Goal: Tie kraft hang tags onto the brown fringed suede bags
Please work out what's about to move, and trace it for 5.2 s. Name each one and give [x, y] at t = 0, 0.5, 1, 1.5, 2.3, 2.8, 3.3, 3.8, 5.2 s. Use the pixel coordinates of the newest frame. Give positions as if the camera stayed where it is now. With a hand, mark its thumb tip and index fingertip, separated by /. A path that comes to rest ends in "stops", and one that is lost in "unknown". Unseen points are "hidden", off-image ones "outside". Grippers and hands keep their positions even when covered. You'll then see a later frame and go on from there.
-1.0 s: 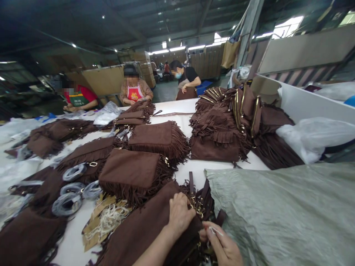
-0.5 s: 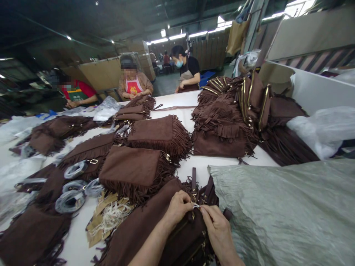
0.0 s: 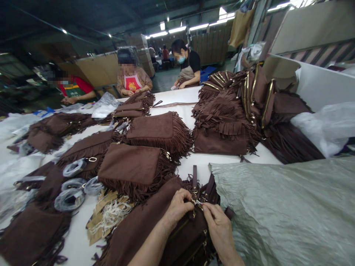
kraft hang tag with white string: [201, 205] [199, 205] [198, 205] [197, 204] [196, 205] [197, 206] [197, 205] [197, 205] [190, 201]
left hand: [191, 206]/[191, 205] [189, 206]/[190, 203] [189, 207]/[190, 204] [190, 207]/[191, 205] [190, 207]/[191, 205] [190, 206]/[191, 205] [190, 207]/[192, 205] [190, 207]/[193, 205] [179, 195]/[182, 198]
right hand: [205, 207]/[200, 205] [202, 207]/[198, 207] [203, 207]/[197, 206] [201, 204]/[197, 207] [199, 206]/[195, 208] [204, 208]/[198, 208] [204, 208]/[199, 211] [202, 207]/[197, 208] [197, 204]/[192, 204]

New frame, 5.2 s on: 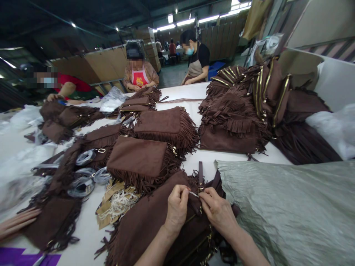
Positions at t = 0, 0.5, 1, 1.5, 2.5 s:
kraft hang tag with white string: [196, 195] [195, 193] [199, 196] [205, 200] [204, 216]
left hand: [185, 189]/[188, 192] [187, 190]/[189, 183] [196, 196]/[199, 198] [199, 201]/[200, 200] [202, 229]/[200, 227]
right hand: [203, 198]/[198, 198] [202, 197]/[196, 198] [204, 197]/[199, 199] [207, 201]/[202, 202] [206, 213]/[208, 205]

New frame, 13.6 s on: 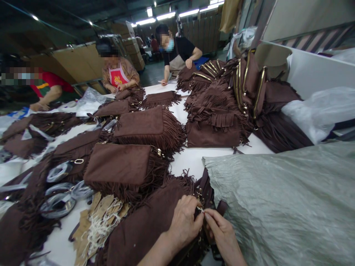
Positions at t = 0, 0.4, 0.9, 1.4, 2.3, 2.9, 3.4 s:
kraft hang tag with white string: [205, 218] [203, 215] [195, 208] [196, 208] [206, 220] [212, 234] [200, 239]
left hand: [198, 213]/[201, 210] [195, 206]/[199, 212] [186, 204]/[189, 208] [192, 209]/[192, 196] [194, 212]/[190, 212] [192, 216]/[187, 216] [197, 250]/[192, 246]
right hand: [205, 214]/[200, 215] [205, 212]/[200, 210] [199, 209]/[192, 206] [200, 207]/[196, 212] [209, 222]/[205, 207] [210, 221]/[214, 227] [204, 227]/[204, 233]

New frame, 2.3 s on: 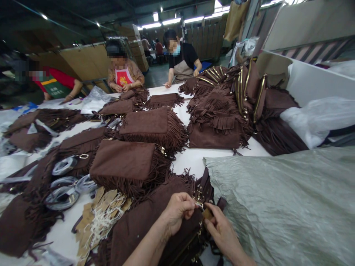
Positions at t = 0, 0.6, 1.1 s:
kraft hang tag with white string: [207, 214] [212, 226] [201, 230]
left hand: [196, 205]/[193, 206] [194, 209]/[189, 209] [198, 238]/[193, 237]
right hand: [209, 217]/[205, 204] [210, 215]/[214, 222] [205, 220]/[205, 226]

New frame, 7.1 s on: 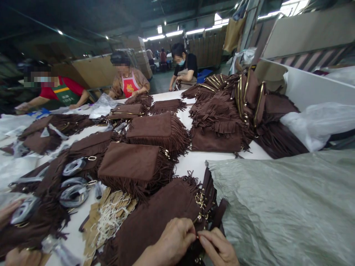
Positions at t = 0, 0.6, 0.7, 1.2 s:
kraft hang tag with white string: [198, 236] [211, 210] stops
left hand: [192, 236]/[197, 241] [199, 208]/[198, 206] [198, 206]/[197, 205] [195, 205]/[199, 203]
right hand: [203, 237]/[198, 235] [214, 204]/[211, 208] [213, 203]/[210, 207] [208, 206]/[207, 206]

